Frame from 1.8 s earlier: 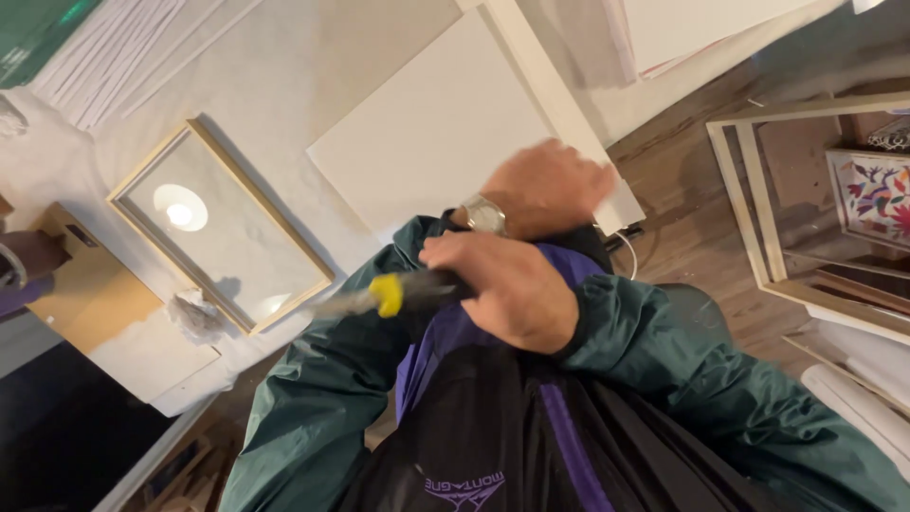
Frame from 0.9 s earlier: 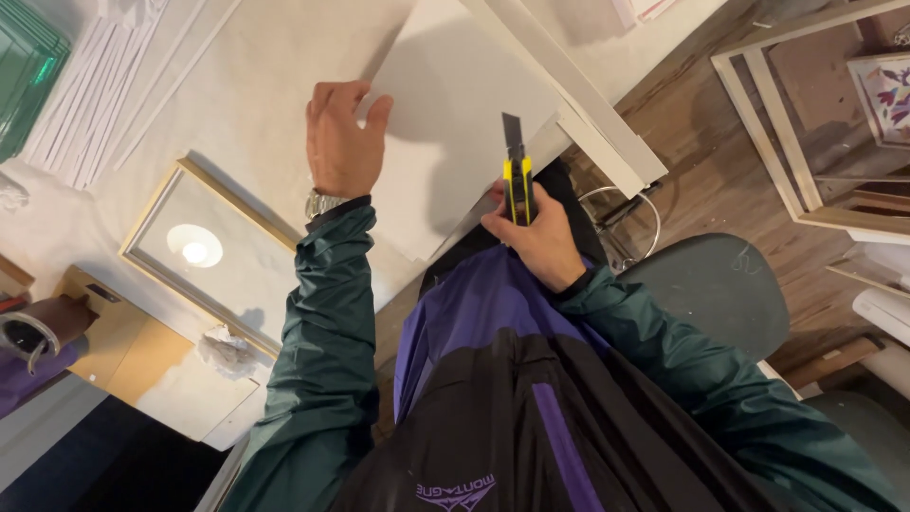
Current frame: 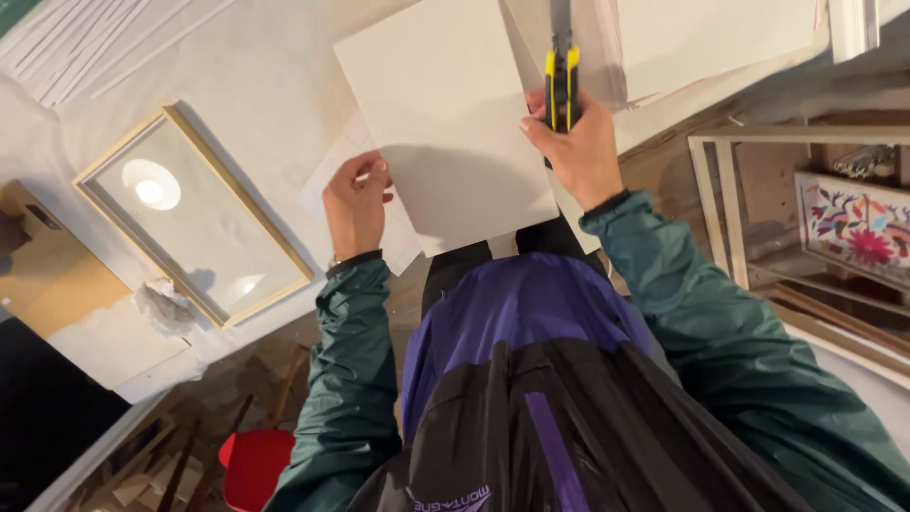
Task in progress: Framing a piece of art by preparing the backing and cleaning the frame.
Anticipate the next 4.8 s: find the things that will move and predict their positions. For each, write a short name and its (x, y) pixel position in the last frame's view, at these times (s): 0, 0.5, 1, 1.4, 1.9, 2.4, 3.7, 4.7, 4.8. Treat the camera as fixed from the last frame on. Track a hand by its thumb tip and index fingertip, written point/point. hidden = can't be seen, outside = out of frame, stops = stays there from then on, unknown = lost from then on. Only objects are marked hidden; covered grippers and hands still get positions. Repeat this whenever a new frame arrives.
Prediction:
yellow and black utility knife: (562, 80) (601, 145) (606, 172) (621, 158) (623, 147) (605, 85) (520, 29) (583, 142) (586, 151)
left hand: (379, 162)/(379, 153) (414, 238)/(388, 204) (424, 264)/(418, 250) (438, 254)/(416, 247) (426, 217)/(402, 178) (528, 149)/(483, 51) (536, 155)/(486, 36) (537, 147)/(485, 37) (536, 146)/(485, 37)
right hand: (526, 122)/(539, 113) (578, 174)/(589, 160) (580, 197)/(589, 194) (590, 183)/(601, 184) (600, 171)/(618, 168) (600, 124)/(619, 86) (531, 61)/(526, 4) (595, 173)/(589, 130) (599, 185)/(593, 141)

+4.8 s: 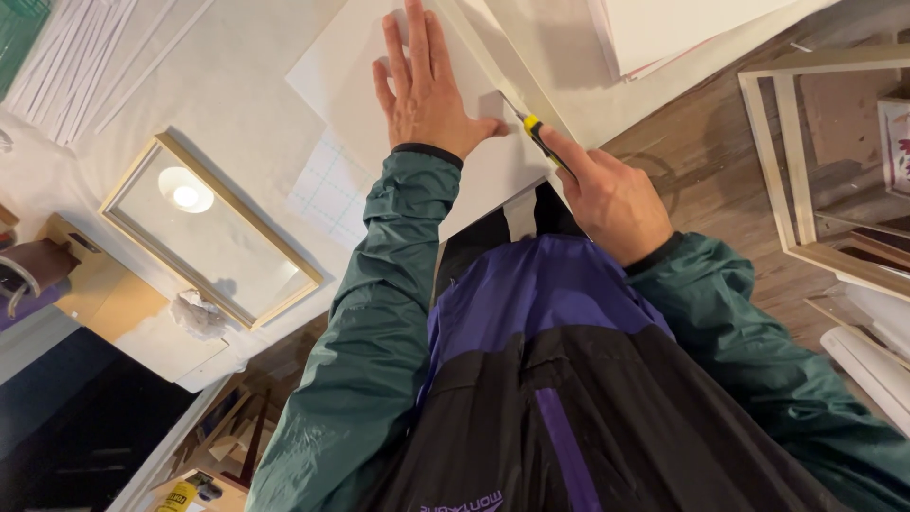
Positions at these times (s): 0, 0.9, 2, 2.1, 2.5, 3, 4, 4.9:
yellow and black utility knife: (542, 138) (592, 208) (468, 23) (453, 14) (441, 14) (514, 108) (604, 206) (632, 213)
purple art print with white backing: (419, 111) (419, 111) (419, 111) (419, 111) (419, 111) (419, 111) hidden (445, 97)
right hand: (561, 175)/(547, 128) (610, 241)/(598, 201) (485, 56)/outside (467, 40)/outside (461, 42)/outside (531, 143)/(514, 93) (608, 234)/(620, 207) (617, 238)/(627, 223)

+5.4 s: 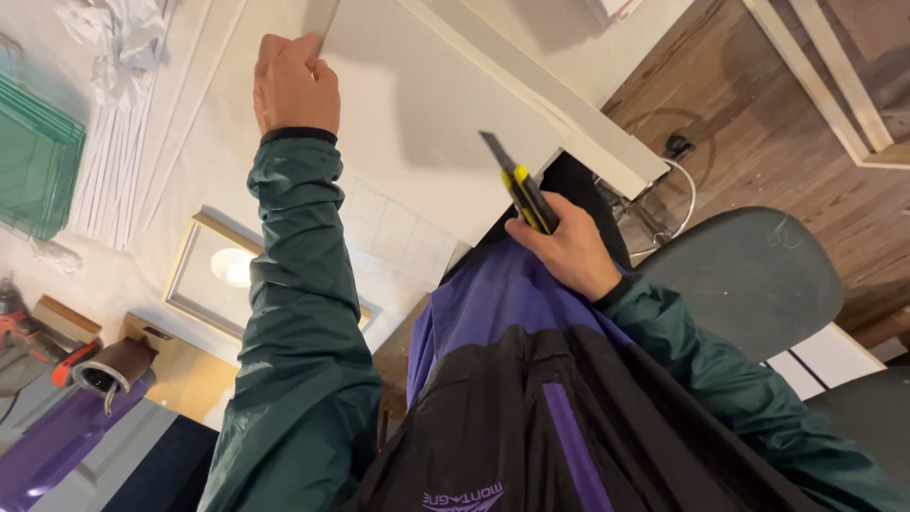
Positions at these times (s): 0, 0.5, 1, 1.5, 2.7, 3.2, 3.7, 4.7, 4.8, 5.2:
yellow and black utility knife: (526, 196) (521, 208) (508, 96) (560, 104) (480, 179) (443, 165) (489, 186) (506, 189) (513, 179) (521, 165)
purple art print with white backing: (434, 114) (385, 126) (389, 163) (397, 165) (386, 169) (377, 156) (410, 139) (424, 141) stops
left hand: (320, 65)/(316, 43) (244, 137)/(238, 109) (308, 247)/(285, 238) (305, 246)/(300, 238) (326, 254)/(316, 245) (329, 256)/(316, 251) (358, 115)/(335, 82) (392, 105)/(367, 52) (416, 101)/(385, 32) (414, 99)/(363, 40)
right hand: (512, 228)/(522, 214) (507, 233)/(516, 182) (503, 137)/(527, 110) (563, 131)/(587, 112) (486, 188)/(492, 171) (469, 168)/(473, 147) (481, 217)/(479, 200) (497, 214)/(496, 199) (503, 207)/(501, 193) (508, 190)/(504, 176)

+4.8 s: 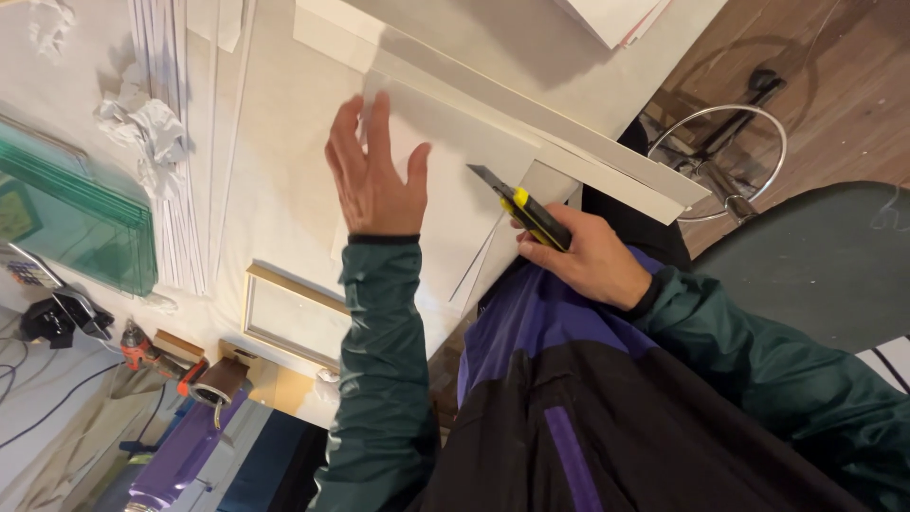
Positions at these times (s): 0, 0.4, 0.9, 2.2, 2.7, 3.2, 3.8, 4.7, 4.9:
yellow and black utility knife: (533, 216) (540, 203) (532, 186) (477, 74) (342, 76) (329, 80) (351, 93) (508, 185) (533, 195)
purple art print with white backing: (438, 185) (440, 186) (391, 183) (406, 152) (392, 163) stops
left hand: (425, 150)/(380, 97) (424, 145)/(364, 101) (327, 150)/(286, 120) (396, 180)/(319, 144) (470, 184)/(358, 105) (475, 181)/(358, 106) (477, 180)/(359, 106) (476, 171)/(352, 108) (477, 170)/(355, 107)
right hand: (524, 249)/(523, 230) (526, 233)/(523, 213) (505, 227)/(496, 198) (475, 121)/(482, 96) (387, 109)/(336, 61) (372, 108)/(319, 65) (394, 120)/(346, 83) (542, 215)/(507, 180) (567, 229)/(535, 191)

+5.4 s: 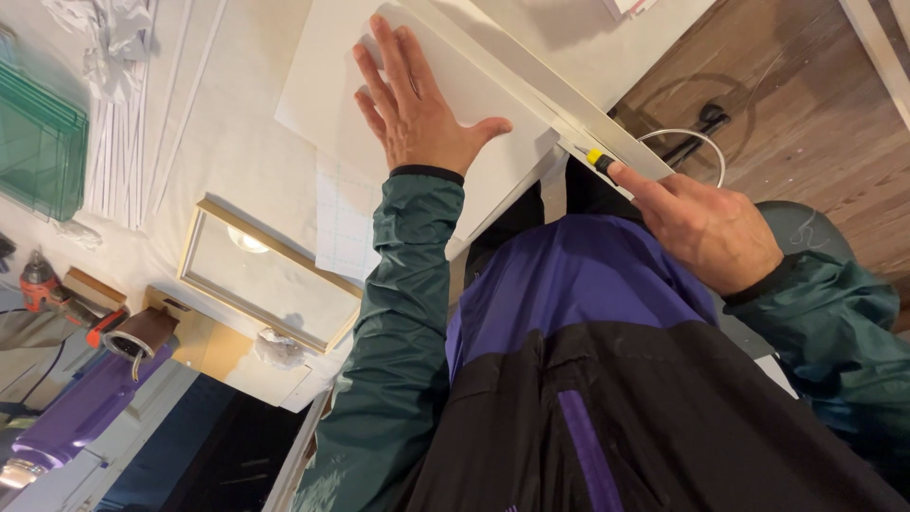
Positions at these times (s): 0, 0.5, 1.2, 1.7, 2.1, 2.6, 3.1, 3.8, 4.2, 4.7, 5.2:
yellow and black utility knife: (611, 169) (617, 177) (600, 172) (406, 33) (395, 37) (433, 75) (575, 175) (615, 191) (594, 84) (568, 55) (568, 55)
thin white trimmed strip: hidden hidden hidden hidden hidden hidden (499, 75) (499, 75) (499, 75) (499, 73) (647, 96)
right hand: (637, 205)/(617, 164) (646, 215)/(624, 171) (626, 197)/(616, 153) (429, 37)/(419, 5) (424, 42)/(408, 10) (486, 98)/(451, 48) (621, 203)/(595, 162) (644, 213)/(634, 170) (617, 123)/(636, 58) (568, 127)/(570, 114) (698, 148)/(702, 150)

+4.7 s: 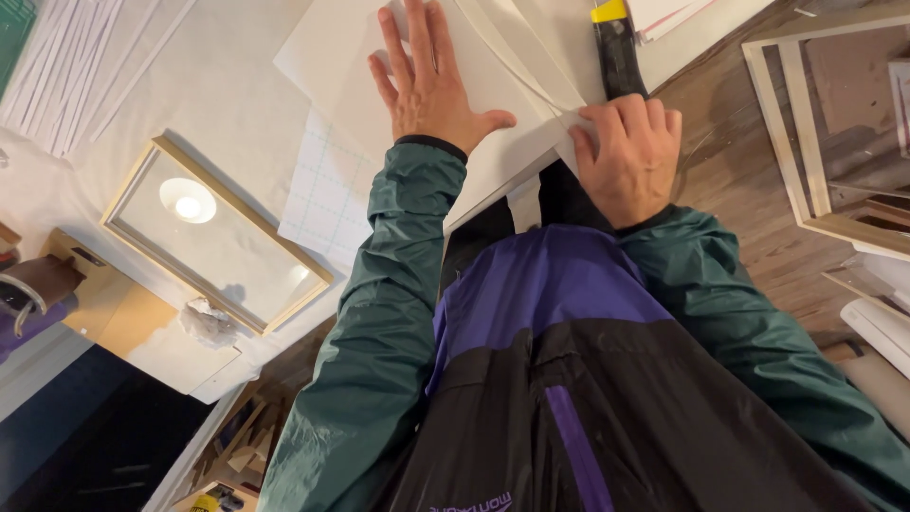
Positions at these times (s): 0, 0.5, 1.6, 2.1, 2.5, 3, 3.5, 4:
purple art print with white backing: (415, 88) (415, 88) (458, 88) (372, 65) (412, 131) (466, 189) (625, 70) (475, 179)
thin white trimmed strip: (519, 68) (643, 122) hidden hidden hidden hidden hidden hidden
left hand: (511, 120)/(426, 0) (513, 117)/(425, 0) (355, 12)/outside (252, 52)/(188, 4) (185, 101)/(207, 89) (222, 277)/(270, 204) (463, 268)/(449, 233) (509, 305)/(501, 282)
right hand: (580, 132)/(587, 119) (682, 176)/(687, 177) (524, 194)/(527, 191) (494, 200)/(526, 130) (616, 166)/(600, 118) (729, 125)/(706, 73) outside/(747, 130) (603, 187)/(564, 186)

